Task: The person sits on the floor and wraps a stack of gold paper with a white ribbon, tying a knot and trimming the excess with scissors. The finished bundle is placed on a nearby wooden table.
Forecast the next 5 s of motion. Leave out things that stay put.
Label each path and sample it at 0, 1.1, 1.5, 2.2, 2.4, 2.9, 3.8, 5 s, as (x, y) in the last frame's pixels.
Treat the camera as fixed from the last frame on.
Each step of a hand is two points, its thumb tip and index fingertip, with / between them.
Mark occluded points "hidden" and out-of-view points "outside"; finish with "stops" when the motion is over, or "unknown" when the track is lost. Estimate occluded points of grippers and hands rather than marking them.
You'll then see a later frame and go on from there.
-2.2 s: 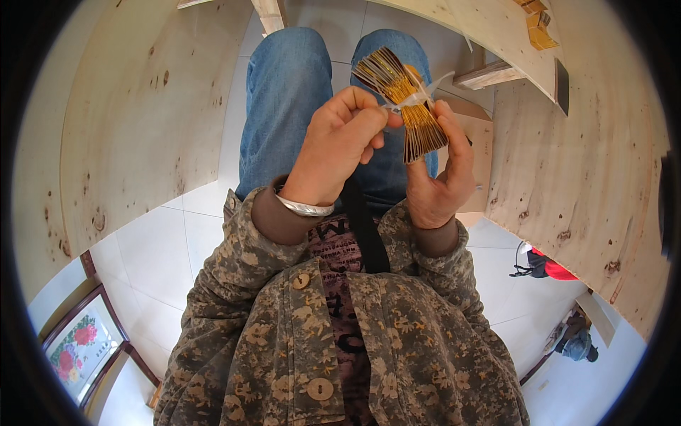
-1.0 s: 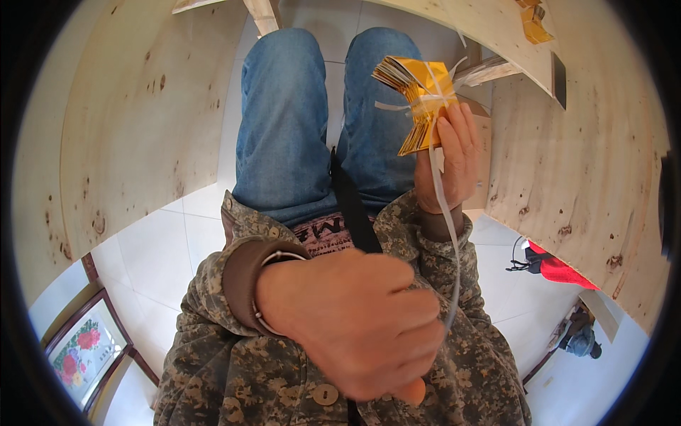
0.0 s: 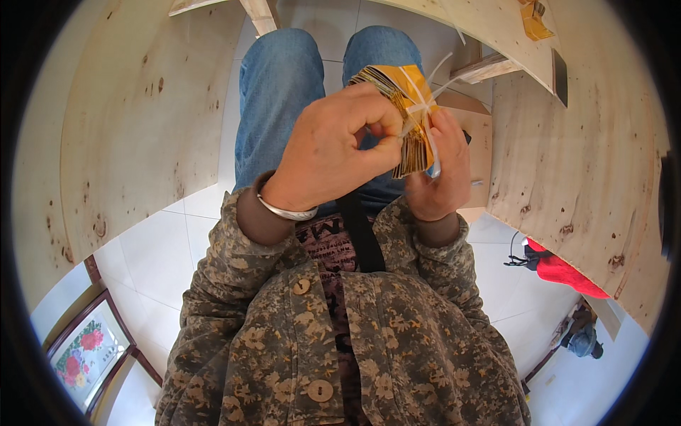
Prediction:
gold paper stack tied with white ribbon: (409, 112) (409, 110) (432, 101) (441, 101) (438, 99) (419, 100) (433, 102) (490, 101)
long white ribbon strip: (434, 154) (439, 155) (438, 157) (469, 167) (483, 152) (457, 173) (405, 114) outside
left hand: (388, 138)/(383, 135) (390, 142)/(387, 140) (387, 175)/(384, 173) (416, 176)/(423, 149) (392, 136)/(388, 126) (392, 115)/(390, 103) (374, 120)/(377, 115) unknown
right hand: (409, 142)/(429, 125) (416, 141)/(439, 121) (427, 133)/(455, 113) (454, 126)/(448, 110) (455, 127)/(445, 109) (445, 130)/(427, 109) (453, 127)/(437, 112) (498, 126)/(497, 116)

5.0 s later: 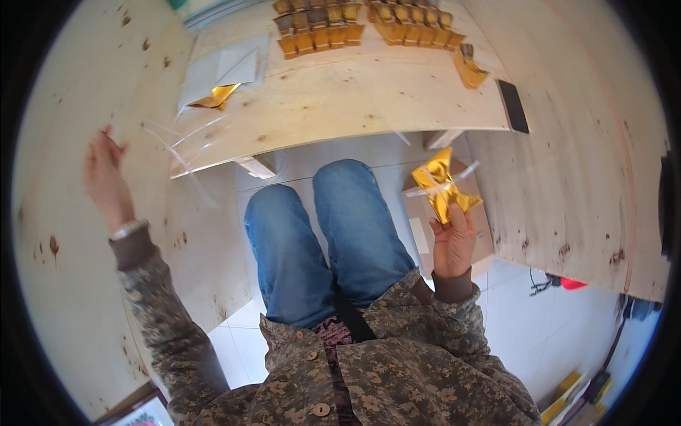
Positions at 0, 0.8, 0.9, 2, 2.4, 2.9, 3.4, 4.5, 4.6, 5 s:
gold paper stack tied with white ribbon: (445, 186) (366, 219) (363, 221) (367, 261) (379, 239) (377, 236) (355, 225) (370, 234) (365, 240) (353, 245)
left hand: (102, 136)/(112, 132) (324, 221)/(332, 187) (320, 227)/(331, 189) (337, 298)/(329, 258) (366, 278)/(342, 237) (367, 266)/(352, 237) (334, 249)/(336, 228) (341, 253)/(341, 224) (337, 253)/(334, 224) (337, 256)/(343, 236)
right hand: (456, 208)/(455, 195) (385, 241)/(387, 208) (382, 244)/(384, 209) (459, 251)/(390, 230) (463, 220)/(403, 213) (449, 211)/(395, 209) (387, 227)/(381, 208) (380, 263)/(400, 261) (376, 267)/(399, 254) (372, 264)/(386, 235)

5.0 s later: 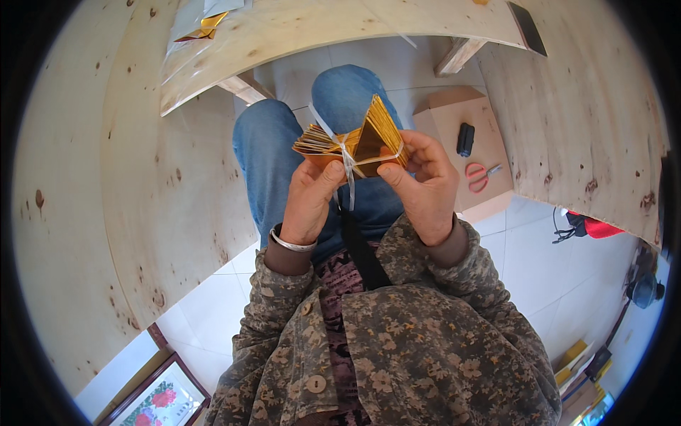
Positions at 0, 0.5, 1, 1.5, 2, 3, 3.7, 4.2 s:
gold paper stack tied with white ribbon: (353, 147) (372, 165) (377, 171) (374, 173) (378, 168) (382, 161) stops
red-handled scissors: (482, 175) (482, 175) (481, 177) (484, 183) (487, 185) (440, 191) (408, 191) (403, 184)
left hand: (334, 161)/(343, 143) (358, 181)/(356, 173) (366, 185)/(362, 177) (360, 183)/(349, 173) (346, 167)/(351, 171) (366, 161)/(361, 159) stops
right hand: (378, 167)/(394, 134) (414, 153)/(413, 152) (471, 178)/(475, 188) (470, 178)/(484, 194) (477, 180)/(479, 186) (464, 177)/(431, 222) (424, 171)/(400, 221) (420, 161)/(398, 216)

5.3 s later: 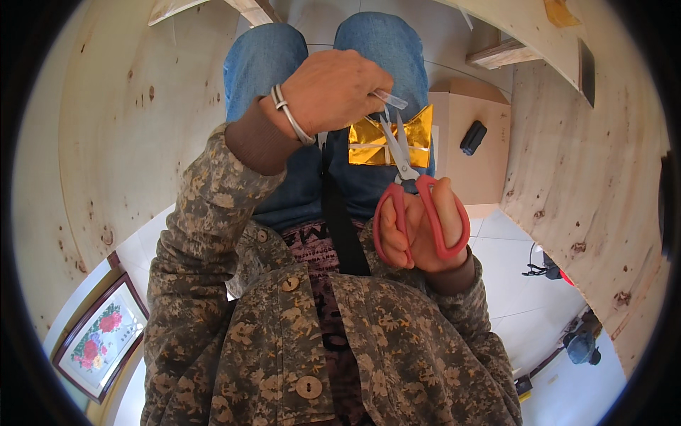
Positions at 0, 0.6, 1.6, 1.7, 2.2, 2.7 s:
red-handled scissors: (412, 194) (399, 172) (476, 163) (467, 169) (469, 185) (468, 180)
short white ribbon offcut: (390, 100) (389, 112) (262, 25) (214, 19) hidden hidden
left hand: (381, 98)/(378, 93) (379, 111)/(370, 106) (261, 26)/(261, 40) (230, 21)/(233, 35) outside (241, 65)/(247, 51)
right hand: (459, 169)/(386, 220) (436, 142)/(368, 191) (476, 155)/(466, 158) (466, 159)/(463, 163) (457, 176)/(460, 185) (458, 169)/(458, 180)

